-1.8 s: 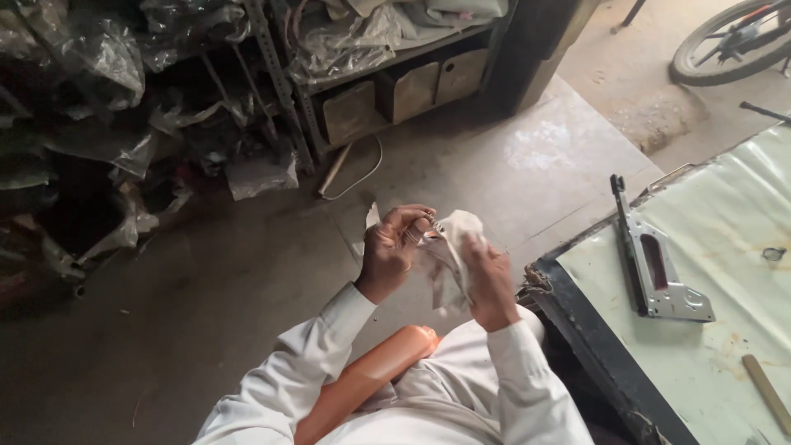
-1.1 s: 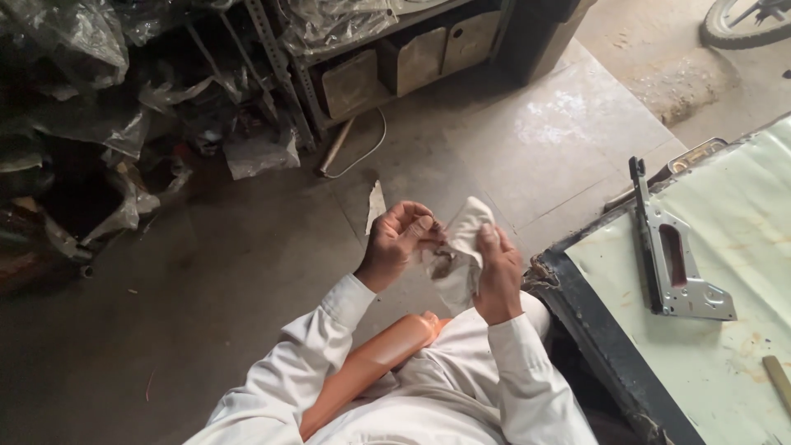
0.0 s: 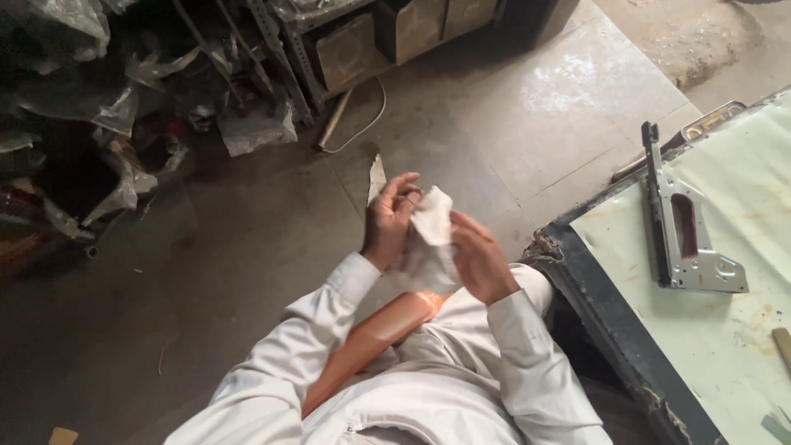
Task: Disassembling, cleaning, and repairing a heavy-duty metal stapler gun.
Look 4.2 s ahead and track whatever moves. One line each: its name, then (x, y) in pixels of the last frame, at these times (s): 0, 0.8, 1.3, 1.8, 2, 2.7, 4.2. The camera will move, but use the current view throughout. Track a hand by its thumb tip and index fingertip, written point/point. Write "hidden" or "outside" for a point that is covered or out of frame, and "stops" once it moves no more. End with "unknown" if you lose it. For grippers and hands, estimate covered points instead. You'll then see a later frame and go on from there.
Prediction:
stained white rag: (429, 237) (452, 231) (440, 259) (453, 243) (442, 253) (434, 265) (430, 271)
small coil spring: (413, 198) (428, 211) (438, 219) (431, 217) (433, 221) (439, 224) (434, 233)
left hand: (419, 198)/(416, 180) (393, 185)/(396, 181) (429, 220)/(433, 213) (417, 218)/(428, 212) (423, 222)/(432, 217) (435, 230)/(440, 221) (430, 210)/(444, 219)
right hand: (456, 232)/(447, 212) (478, 229)/(471, 226) (467, 220)/(458, 219) (458, 233)/(463, 220) (455, 232)/(459, 219) (450, 235)/(452, 225) (454, 236)/(441, 229)

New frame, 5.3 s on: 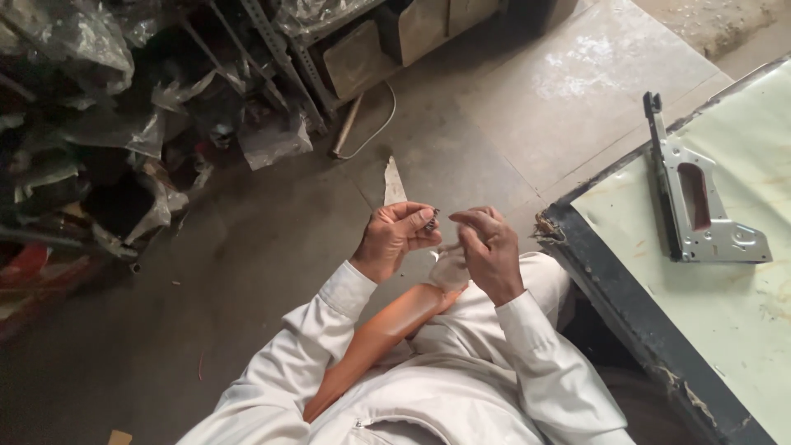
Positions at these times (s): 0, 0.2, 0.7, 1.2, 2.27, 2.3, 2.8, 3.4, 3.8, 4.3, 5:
stained white rag: (449, 266) (447, 262) (452, 267) (456, 268) (459, 274) (460, 274) (527, 295) (716, 337) (712, 358) (675, 366) (673, 363)
small coil spring: (430, 225) (435, 225) (435, 234) (432, 233) (439, 231) (440, 231) (530, 263) (629, 293) (704, 315) (722, 331) (705, 298)
left hand: (424, 210)/(431, 213) (428, 214)/(434, 214) (426, 222)/(432, 216) (424, 220)/(431, 214) (431, 238)/(431, 215) (433, 238)/(433, 217) (530, 275)/(533, 250) (677, 318)/(694, 285) (691, 329)/(715, 287) (708, 344)/(749, 309) (694, 307)/(711, 267)
right hand: (465, 228)/(453, 215) (451, 223)/(446, 217) (451, 233)/(447, 228) (459, 231)/(457, 230) (481, 221)/(470, 234) (479, 223)/(472, 234) (549, 269)/(544, 266) outside (782, 352)/outside (730, 349)/(741, 334) (741, 358)/(747, 346)

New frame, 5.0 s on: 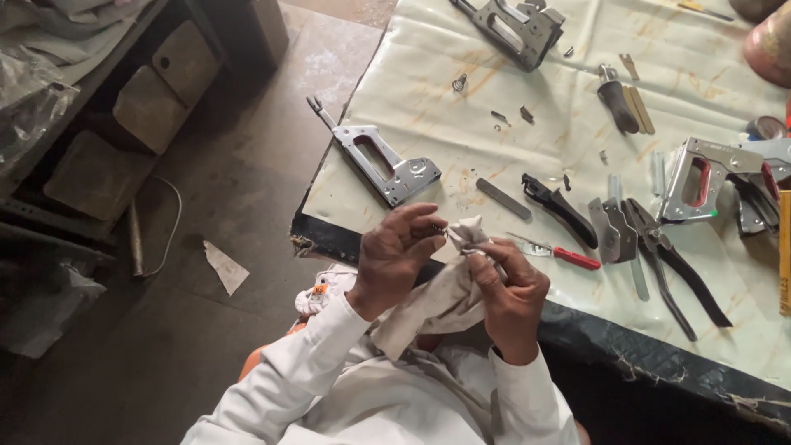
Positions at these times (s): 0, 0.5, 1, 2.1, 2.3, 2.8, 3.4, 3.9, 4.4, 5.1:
stained white rag: (442, 290) (439, 298) (446, 296) (439, 305) (438, 306) (435, 308) (427, 314) (427, 314) (422, 318) (429, 313)
small coil spring: (439, 230) (450, 244) (452, 243) (448, 242) (448, 246) (445, 245) (447, 249) (449, 249) (447, 248) (451, 239)
left hand: (436, 240)/(430, 206) (447, 253)/(445, 211) (440, 246)/(448, 226) (447, 253)/(452, 234) (446, 253)/(451, 235) (440, 246)/(447, 229) (441, 245)/(448, 236) (444, 240)/(452, 237) (445, 239)/(451, 233) (440, 238)/(451, 218)
right hand: (474, 259)/(474, 248) (465, 258)/(470, 239) (492, 251)/(496, 226) (471, 246)/(472, 231) (460, 249)/(459, 234) (454, 256)/(459, 247) (452, 252)/(453, 245) (458, 250)/(461, 242) (456, 256)/(458, 244) (463, 254)/(464, 243)

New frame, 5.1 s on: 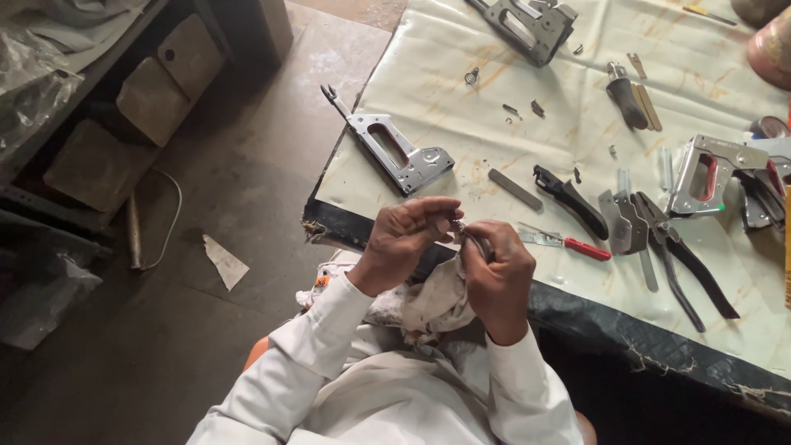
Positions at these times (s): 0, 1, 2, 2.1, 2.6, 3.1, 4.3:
stained white rag: (436, 298) (460, 286) (601, 262) (647, 284) (743, 304) (752, 298) (752, 298)
small coil spring: (456, 227) (491, 214) hidden hidden hidden hidden (540, 150)
silver staple gun body: (395, 150) (395, 150) (395, 150) (395, 150) (395, 150) (394, 152) (415, 139)
black staple gun handle lever: (571, 201) (571, 201) (571, 201) (571, 201) (571, 201) hidden (545, 192)
left hand: (444, 226)/(455, 207) (457, 301)/(462, 252) (534, 318)/(573, 282) (539, 311)/(573, 276) (399, 186)/(395, 167) (421, 194)/(410, 146) (427, 105)/(393, 87)
right hand: (467, 242)/(469, 231) (494, 224)/(495, 217) (607, 256)/(611, 242) (714, 273)/(704, 270) (759, 278)/(767, 270) (527, 213)/(526, 204) (545, 200)/(561, 191)

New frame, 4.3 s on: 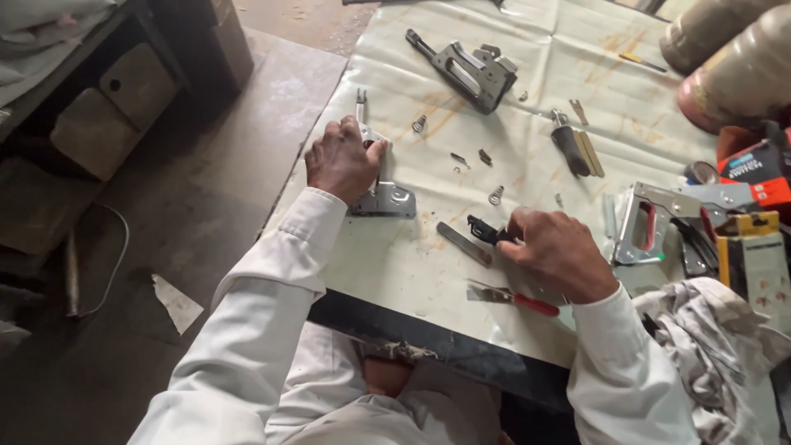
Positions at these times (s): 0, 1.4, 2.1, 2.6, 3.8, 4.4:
silver staple gun body: (373, 179) (422, 163) (419, 170) (424, 179) stops
black staple gun handle lever: (501, 239) (485, 203) (410, 198) (418, 205) (416, 208) (410, 200)
left hand: (385, 146)/(351, 127) (427, 164)/(431, 154) (425, 182)/(432, 174) (430, 191)/(430, 159) (428, 194)/(433, 159) (430, 180)/(436, 181)
right hand: (501, 246)/(516, 236) (511, 202)/(517, 176) (446, 202)/(452, 162) (454, 206)/(459, 166) (452, 208)/(456, 182) (430, 196)/(455, 164)

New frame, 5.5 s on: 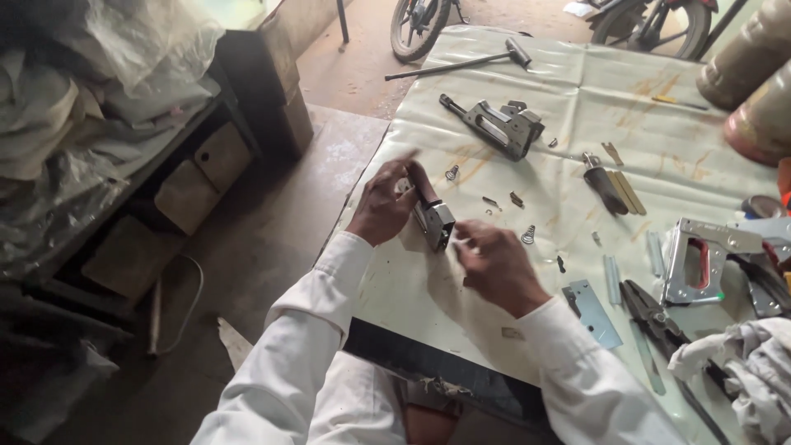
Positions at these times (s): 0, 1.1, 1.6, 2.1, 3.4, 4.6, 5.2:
silver staple gun body: (428, 216) (437, 207) (436, 208) (442, 206) (441, 211) stops
black staple gun handle lever: (423, 185) (451, 183) (434, 184) (437, 168) stops
left hand: (416, 190)/(417, 148) (425, 191)/(428, 171) (424, 174)/(426, 167) (446, 170)/(445, 184) stops
right hand: (457, 242)/(458, 225) (443, 227)/(456, 217) (433, 224)/(448, 205) (445, 218)/(461, 193) (445, 229)/(451, 217) (448, 221)/(448, 202) (449, 219)/(452, 200)

